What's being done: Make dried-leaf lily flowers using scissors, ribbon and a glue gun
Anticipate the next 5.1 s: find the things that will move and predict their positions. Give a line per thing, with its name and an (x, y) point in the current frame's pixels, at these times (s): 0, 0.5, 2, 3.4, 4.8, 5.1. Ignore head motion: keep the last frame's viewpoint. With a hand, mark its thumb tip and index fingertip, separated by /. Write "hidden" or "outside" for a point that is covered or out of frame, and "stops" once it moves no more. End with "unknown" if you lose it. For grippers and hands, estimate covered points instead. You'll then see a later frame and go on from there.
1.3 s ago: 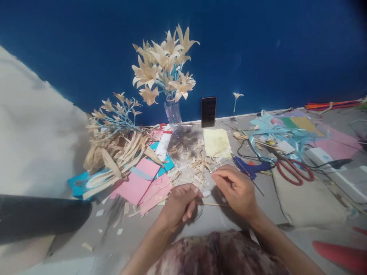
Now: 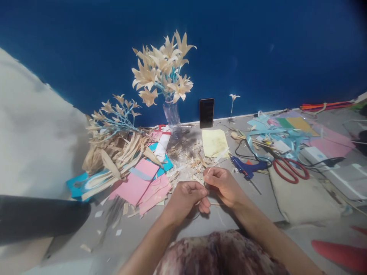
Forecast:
thin dried leaf strip: (205, 184) (207, 173) hidden hidden hidden hidden
left hand: (211, 191)/(207, 196) (210, 197)/(207, 198) (194, 190)/(203, 194) (196, 177)/(191, 180) (194, 174)/(191, 178) (199, 173)/(195, 177)
right hand: (203, 178)/(211, 183) (204, 174)/(211, 180) (203, 195)/(209, 196) (231, 192)/(233, 190) (229, 192)/(235, 192) (232, 197)/(232, 195)

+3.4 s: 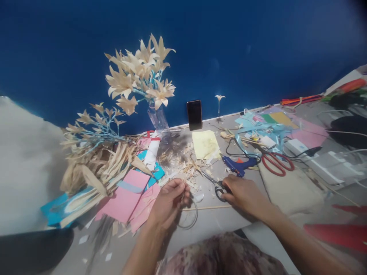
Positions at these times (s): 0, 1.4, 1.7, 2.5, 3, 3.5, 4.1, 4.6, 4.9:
black-handled scissors: (217, 186) (220, 185) (215, 190) (224, 188) stops
thin dried leaf strip: hidden hidden hidden (196, 165) (190, 174) (193, 181) (189, 187) (181, 186) (183, 193)
left hand: (187, 184)/(183, 187) (185, 182)/(183, 185) (190, 179)/(187, 184) (180, 181)/(177, 177) (193, 181)/(193, 190) (198, 184)/(198, 196) (196, 191)/(190, 195) (180, 182)/(180, 181) (180, 192)/(183, 200)
right hand: (225, 193)/(227, 191) (223, 194)/(229, 193) (226, 198)/(226, 196) (201, 154)/(202, 160) (187, 178)/(186, 180) (194, 180)/(196, 179) (186, 185)/(191, 188) (186, 193)/(185, 192) (189, 198)/(187, 199)

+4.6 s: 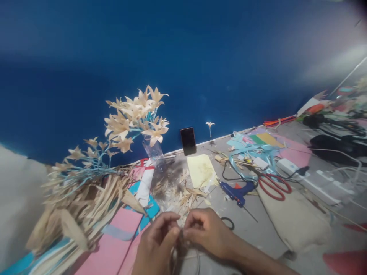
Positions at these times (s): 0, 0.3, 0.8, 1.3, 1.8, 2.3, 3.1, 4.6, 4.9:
thin dried leaf strip: (181, 228) (184, 237) (184, 229) (187, 225) (184, 229) (185, 229) (187, 230) (182, 229) (185, 227)
left hand: (180, 223)/(180, 220) (180, 235)/(184, 246) (174, 228)/(174, 240) (183, 228)/(187, 236) (178, 226)/(184, 233) (179, 226)/(182, 230) (187, 224)/(185, 234) (176, 223)/(176, 231) (183, 232)/(182, 225)
right hand: (186, 236)/(186, 235) (190, 242)/(189, 244) (192, 226)/(192, 230) (190, 226)/(187, 227) (189, 228)/(186, 234) (190, 228)/(189, 231) (189, 229)/(191, 232) (190, 239)/(188, 229) (190, 237)/(190, 227)

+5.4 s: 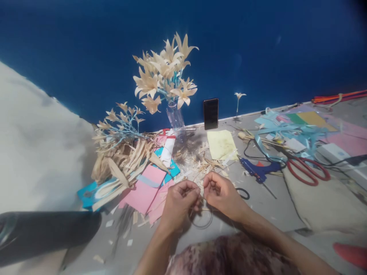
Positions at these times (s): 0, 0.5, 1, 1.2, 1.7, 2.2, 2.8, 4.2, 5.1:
left hand: (202, 189)/(199, 193) (196, 184)/(194, 192) (197, 186)/(199, 191) (195, 185)/(196, 190) (191, 186)/(194, 185) (199, 191)/(201, 195) (196, 188)/(192, 196) (191, 183)/(197, 190) (207, 196)/(206, 198)
right hand: (207, 196)/(205, 189) (207, 179)/(202, 188) (200, 191)/(203, 198) (202, 181)/(200, 193) (197, 189)/(201, 195) (204, 193)/(204, 199) (206, 191)/(207, 197) (202, 190)/(200, 193) (202, 190)/(205, 194)

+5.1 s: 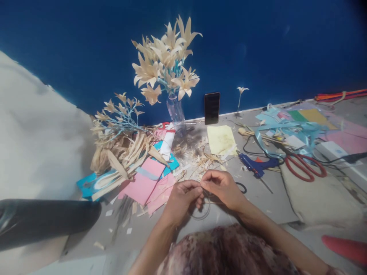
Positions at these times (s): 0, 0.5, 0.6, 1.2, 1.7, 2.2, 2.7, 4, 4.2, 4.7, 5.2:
thin dried leaf strip: (201, 183) (202, 183) (202, 183) (207, 191) (201, 174) (201, 163) (202, 166) (202, 171) (203, 174) (201, 171) (205, 171)
left hand: (205, 188)/(203, 190) (206, 187)/(203, 194) (206, 187)/(204, 193) (205, 189)/(203, 199) (199, 178)/(199, 181) (199, 162)/(204, 158) (200, 163)/(203, 163) (202, 167)/(198, 175) (205, 172)/(201, 175) (197, 168)/(195, 177) (204, 168)/(204, 180)
right hand: (200, 183)/(203, 187) (203, 184)/(202, 186) (203, 184)/(203, 186) (210, 189)/(209, 191) (204, 170)/(206, 175) (202, 163)/(203, 169) (203, 166)/(204, 173) (203, 175)/(203, 178) (205, 174)/(207, 180) (206, 165)/(204, 172) (206, 171)/(206, 173)

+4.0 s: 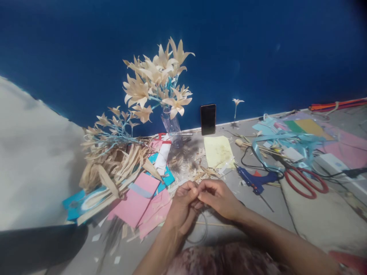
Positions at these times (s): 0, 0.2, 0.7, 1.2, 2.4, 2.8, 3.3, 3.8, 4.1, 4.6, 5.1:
left hand: (198, 188)/(194, 196) (201, 193)/(197, 195) (192, 187)/(191, 198) (200, 190)/(200, 203) (186, 180)/(183, 184) (186, 177)/(184, 183) (173, 172)/(172, 178) (175, 178)/(174, 185) (181, 179)/(179, 185) (181, 179)/(179, 184) (176, 177)/(174, 183)
right hand: (199, 196)/(200, 199) (202, 195)/(204, 202) (203, 184)/(200, 191) (201, 193)/(202, 194) (217, 172)/(218, 176) (218, 169)/(216, 173) (224, 168)/(224, 178) (219, 165)/(215, 171) (220, 163)/(221, 169) (215, 170)/(219, 182) (209, 180)/(216, 190)

